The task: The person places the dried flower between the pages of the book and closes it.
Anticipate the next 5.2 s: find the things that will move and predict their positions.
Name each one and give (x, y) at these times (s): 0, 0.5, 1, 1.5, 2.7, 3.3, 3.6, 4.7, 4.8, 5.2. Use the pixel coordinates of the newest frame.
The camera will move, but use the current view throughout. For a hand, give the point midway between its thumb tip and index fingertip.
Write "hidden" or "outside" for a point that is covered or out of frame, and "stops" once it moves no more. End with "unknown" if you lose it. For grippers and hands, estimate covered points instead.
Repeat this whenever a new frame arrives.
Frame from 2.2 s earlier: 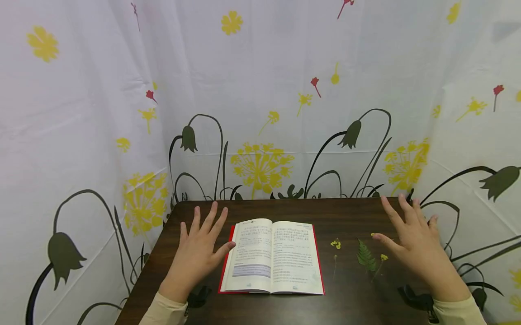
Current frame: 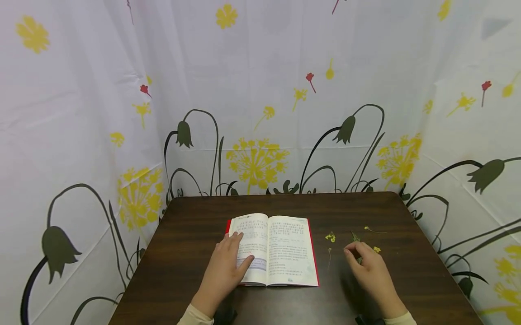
small purplish dried flower on a thin stem: (329, 256) (329, 256) (329, 256) (330, 255) (327, 262) (324, 258) (310, 246) (271, 244) stops
left hand: (238, 245) (255, 260) (265, 261) (269, 262) unknown
right hand: (332, 250) (320, 267) (315, 269) (316, 268) (327, 272) (321, 269) (304, 256) (266, 249) stops

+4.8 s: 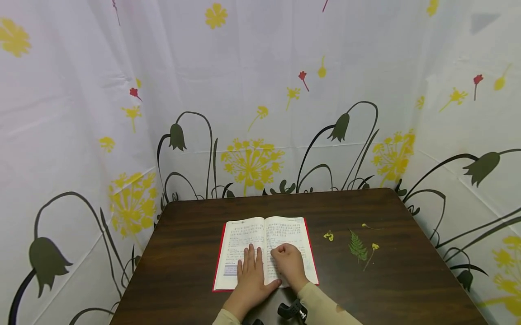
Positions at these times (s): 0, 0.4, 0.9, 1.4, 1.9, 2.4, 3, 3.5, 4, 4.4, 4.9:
right hand: (263, 252) (262, 252) (261, 256) (291, 269) (297, 268) (295, 262) (290, 239) (265, 260) (256, 264) (251, 267) (250, 266)

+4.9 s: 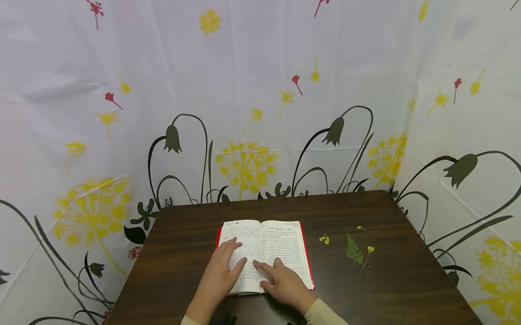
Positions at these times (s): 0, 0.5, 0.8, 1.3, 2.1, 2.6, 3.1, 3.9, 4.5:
short sprig of yellow dried blossoms: (325, 239) (325, 239) (325, 239) (325, 239) (325, 239) (326, 236) (327, 236) (298, 239) (270, 243)
left hand: (235, 250) (259, 269) stops
right hand: (247, 271) (253, 272) (267, 275) (301, 259) (316, 235) (320, 237) (321, 239) (291, 244) (262, 248)

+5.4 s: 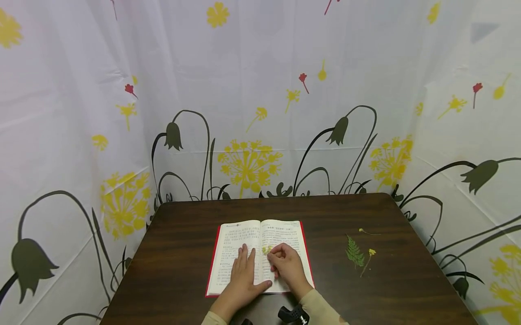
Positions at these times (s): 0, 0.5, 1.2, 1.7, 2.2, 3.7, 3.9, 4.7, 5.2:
right hand: (259, 252) (256, 255) (260, 263) (288, 272) (292, 272) (284, 256) (268, 258) unknown

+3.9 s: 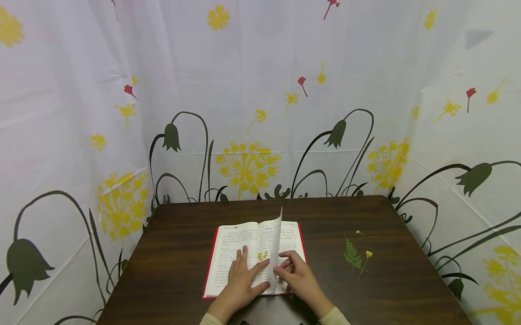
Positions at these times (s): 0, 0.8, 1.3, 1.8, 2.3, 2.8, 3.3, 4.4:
left hand: (260, 271) (242, 258) (221, 244) (218, 241) (240, 252) (258, 265) stops

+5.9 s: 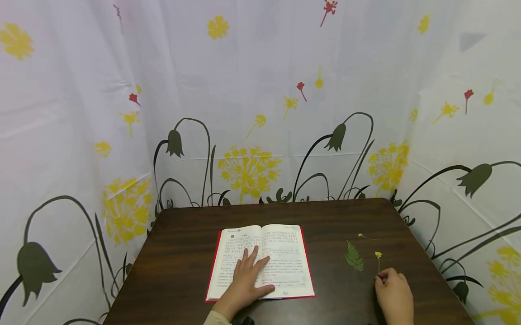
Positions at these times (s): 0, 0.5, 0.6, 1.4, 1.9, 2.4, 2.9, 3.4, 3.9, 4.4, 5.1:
long-stemmed yellow dried flower: (379, 264) (371, 263) (372, 263) (352, 243) (294, 241) (273, 249) (268, 251) (265, 255) (264, 255) stops
right hand: (366, 275) (368, 282) (368, 282) (344, 261) (287, 255) (266, 260) (261, 264) (258, 264) (258, 263) (253, 267) (274, 274)

